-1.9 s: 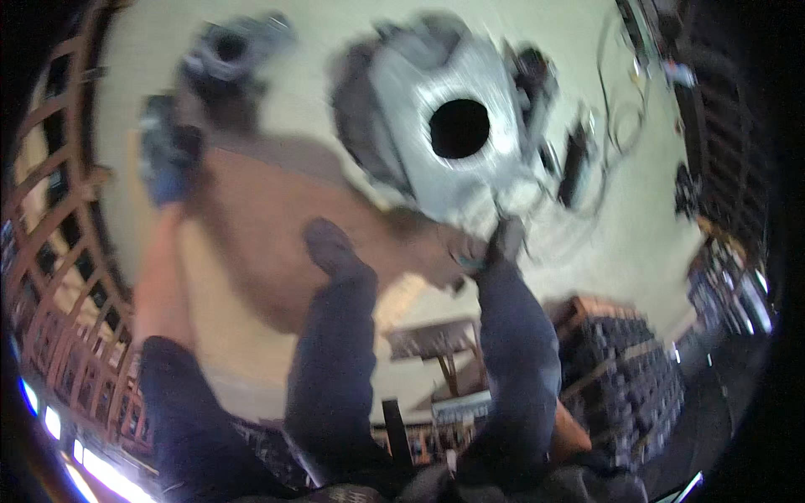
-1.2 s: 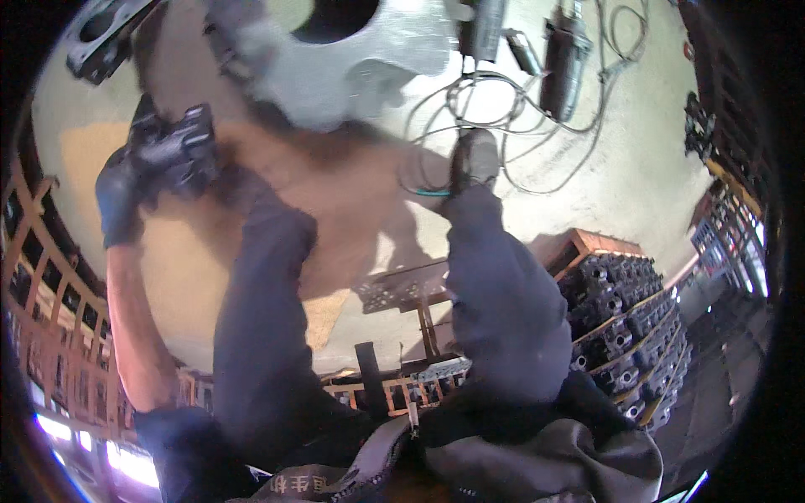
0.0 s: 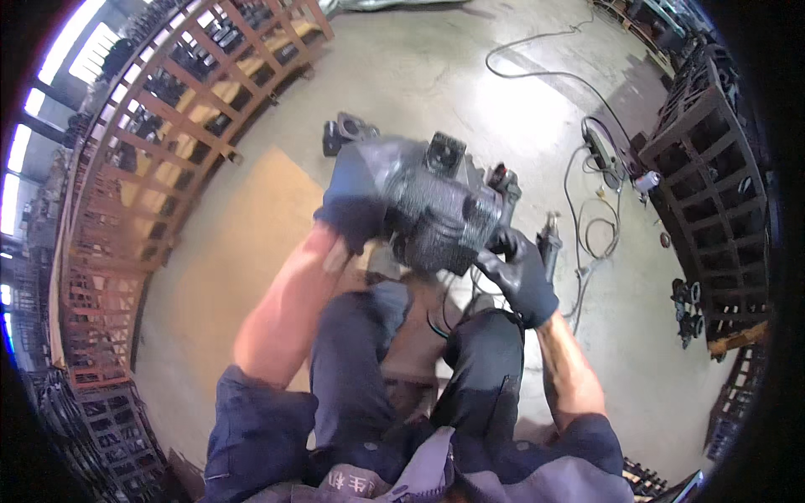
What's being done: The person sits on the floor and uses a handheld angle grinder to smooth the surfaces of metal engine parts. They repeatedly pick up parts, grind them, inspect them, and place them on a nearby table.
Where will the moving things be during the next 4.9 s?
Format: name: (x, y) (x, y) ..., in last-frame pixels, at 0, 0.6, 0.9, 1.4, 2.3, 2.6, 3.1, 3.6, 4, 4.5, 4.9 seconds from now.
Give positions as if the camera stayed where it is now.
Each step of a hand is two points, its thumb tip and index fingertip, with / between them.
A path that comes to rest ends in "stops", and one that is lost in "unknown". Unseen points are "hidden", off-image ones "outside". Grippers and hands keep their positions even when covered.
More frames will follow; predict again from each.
black cast metal flanged housing: (435, 210) (433, 205) (429, 198) (434, 179) stops
angle grinder with red wire brush: (504, 199) (504, 199) (504, 199) (504, 199) (504, 215) (530, 205) (538, 186) (525, 180) (518, 179) (509, 182) (496, 189)
left hand: (415, 183)/(422, 155) (421, 186)/(426, 174) (430, 164)/(433, 154) (429, 155)/(437, 151) (481, 223)/(477, 213) (517, 267)/(503, 235) (547, 256)/(551, 247) (550, 259)/(551, 238) (540, 233)/(551, 223) (554, 252)/(555, 246) (544, 243)/(554, 229)
right hand: (476, 257)/(481, 242) (460, 220)/(459, 231) (459, 196)/(448, 208) (477, 184)/(467, 198) (499, 220)/(501, 225) (523, 212)/(523, 212) (541, 183)/(533, 189) (521, 187)/(532, 189) (517, 187)/(529, 188) (507, 206)/(516, 193) (501, 212)/(511, 196)

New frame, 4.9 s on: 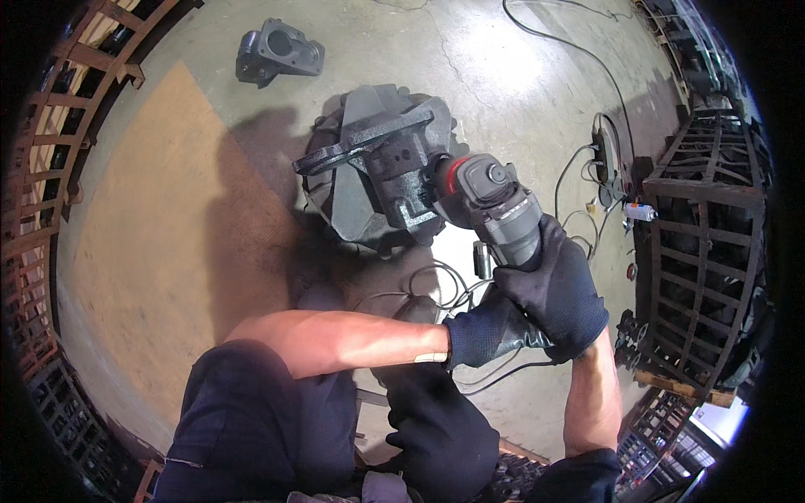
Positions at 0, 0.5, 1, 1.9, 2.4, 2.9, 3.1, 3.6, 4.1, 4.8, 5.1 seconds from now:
angle grinder with red wire brush: (502, 216) (496, 210) (496, 213) (496, 202) (499, 210) (494, 214) (505, 207) (503, 201) (493, 210) (506, 219) (532, 229)
left hand: (543, 322)/(559, 295) (546, 289)/(559, 285) (543, 289)/(558, 288) (552, 296)/(564, 277) (548, 305)/(563, 286) (540, 306)/(551, 292) (549, 302)/(563, 282) (555, 319)/(568, 292) (538, 291)/(558, 278) (547, 322)/(559, 301) (537, 346)/(548, 325)
right hand: (505, 273)/(521, 235) (503, 266)/(518, 222) (504, 267)/(519, 226) (503, 254)/(518, 218) (503, 264)/(515, 225) (502, 267)/(514, 228) (510, 257)/(522, 223) (510, 255)/(522, 222) (500, 263)/(511, 224) (510, 272)/(524, 234) (520, 278)/(539, 248)

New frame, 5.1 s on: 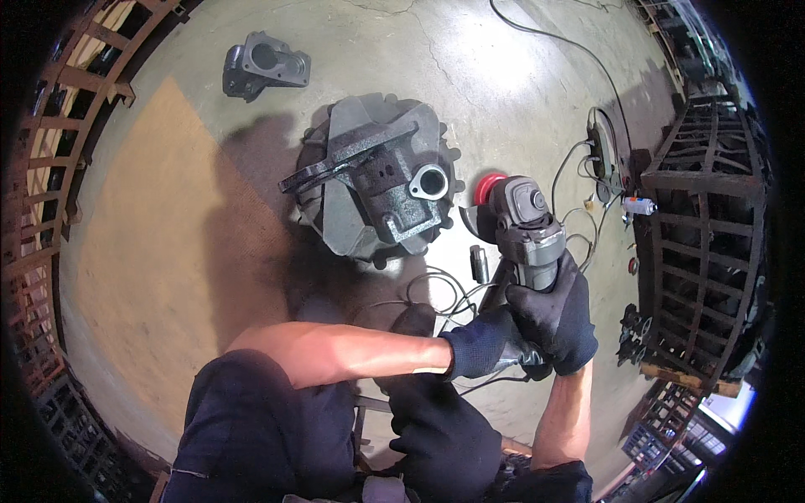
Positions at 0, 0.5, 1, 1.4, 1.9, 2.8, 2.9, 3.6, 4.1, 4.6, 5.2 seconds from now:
angle grinder with red wire brush: (527, 236) (517, 236) (513, 232) (530, 246) (521, 245) (459, 228) (452, 228) (461, 238) stops
small metal cylinder tool: (478, 264) (478, 264) (478, 264) (478, 264) (478, 264) (478, 264) (478, 264) (484, 272) (490, 202) (450, 182) (432, 185)
left hand: (535, 353)/(546, 331) (527, 348)/(534, 331) (535, 347)/(541, 333) (517, 342)/(514, 323) (489, 310)/(470, 292) (393, 133)/(404, 96) (363, 157)/(375, 121) (411, 130)/(405, 124) (408, 132)/(393, 137) (411, 133)/(396, 142) (408, 134)/(400, 141)
right hand: (515, 288)/(534, 256) (507, 291)/(525, 251) (507, 285)/(522, 251) (516, 279)/(525, 261) (511, 254)/(503, 246) (456, 228)/(450, 243) (450, 233)/(448, 249) (479, 273)/(484, 282) (502, 225)/(505, 193) (467, 194)/(468, 168) (447, 163)/(448, 165)

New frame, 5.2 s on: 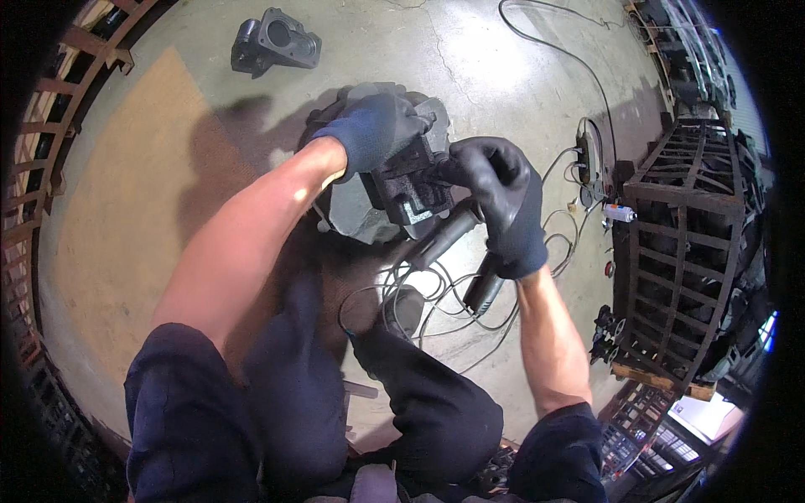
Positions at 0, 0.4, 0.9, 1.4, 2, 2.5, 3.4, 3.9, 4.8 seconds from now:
black cast metal flanged housing: (405, 172) (403, 174) (398, 177) (395, 175) (407, 200) (570, 352) hidden hidden hidden
small metal cylinder tool: (449, 171) (447, 165) (443, 165) (549, 217) (455, 263) (470, 264) stops
left hand: (422, 123)/(410, 129) (418, 127)/(409, 128) (416, 125)/(405, 129) (412, 125)/(399, 126) (405, 190)/(395, 181) unknown
right hand: (467, 153)/(463, 155) (445, 153)/(437, 134) (440, 136)/(436, 150) (573, 180)/(565, 221) (470, 243)/(464, 252) (527, 357)/(511, 306) unknown

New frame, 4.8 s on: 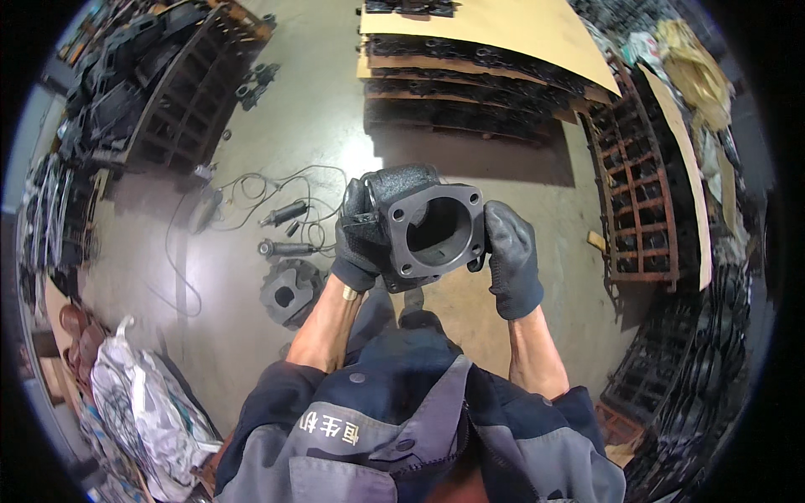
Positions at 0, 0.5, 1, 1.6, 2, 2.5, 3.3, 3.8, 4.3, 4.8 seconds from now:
black cast metal flanged housing: (415, 226) (472, 221) (550, 209) (596, 188) (580, 130) (588, 84) (588, 73) (575, 43) (581, 43) (588, 56)
left hand: (352, 182)/(407, 173) (419, 165)/(448, 166) (531, 201)/(529, 187) (568, 177)/(588, 180) (556, 117)/(564, 116) (622, 95)/(618, 86) (617, 76)/(603, 60) (576, 26)/(569, 23) (581, 21)/(575, 23) (591, 33)/(584, 31)
right hand: (488, 214)/(473, 215) (527, 232)/(527, 221) (612, 195)/(596, 206) (625, 170)/(619, 182) (609, 129)/(602, 134) (579, 98)/(572, 96) (585, 83)/(580, 82) (583, 54)/(571, 52) (572, 67)/(571, 55) (588, 87)/(587, 84)

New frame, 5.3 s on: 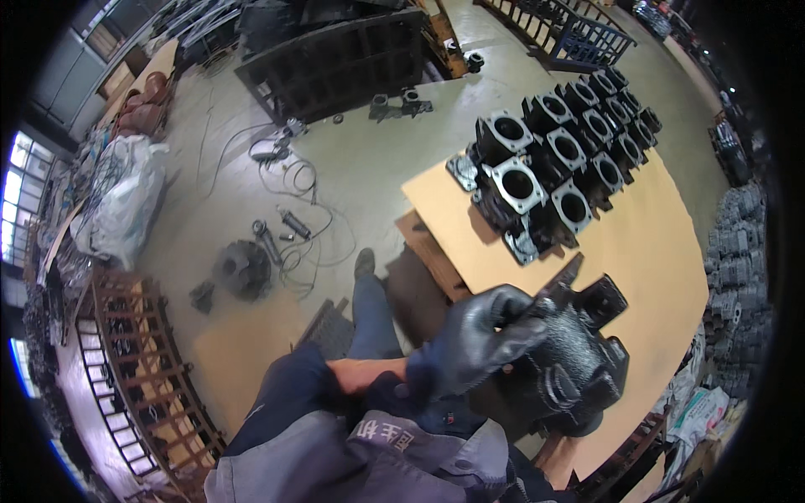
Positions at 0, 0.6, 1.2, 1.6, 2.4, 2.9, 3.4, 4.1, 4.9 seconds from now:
black cast metal flanged housing: (566, 358) (347, 110) (390, 45) (413, 9) outside (569, 5) (619, 25) (674, 84) (690, 132)
left hand: (535, 325)/(533, 317) (316, 96)/(327, 102) (385, 55)/(390, 47) (410, 24)/(420, 22) outside outside outside (632, 46)/(639, 48) (683, 126)/(681, 133)
right hand: (572, 349)/(580, 334) (371, 105)/(370, 115) (410, 32)/(411, 46) outside/(433, 2) outside/(543, 9) (555, 13)/(553, 20) (602, 36)/(607, 48) (664, 85)/(672, 95) (703, 136)/(708, 140)

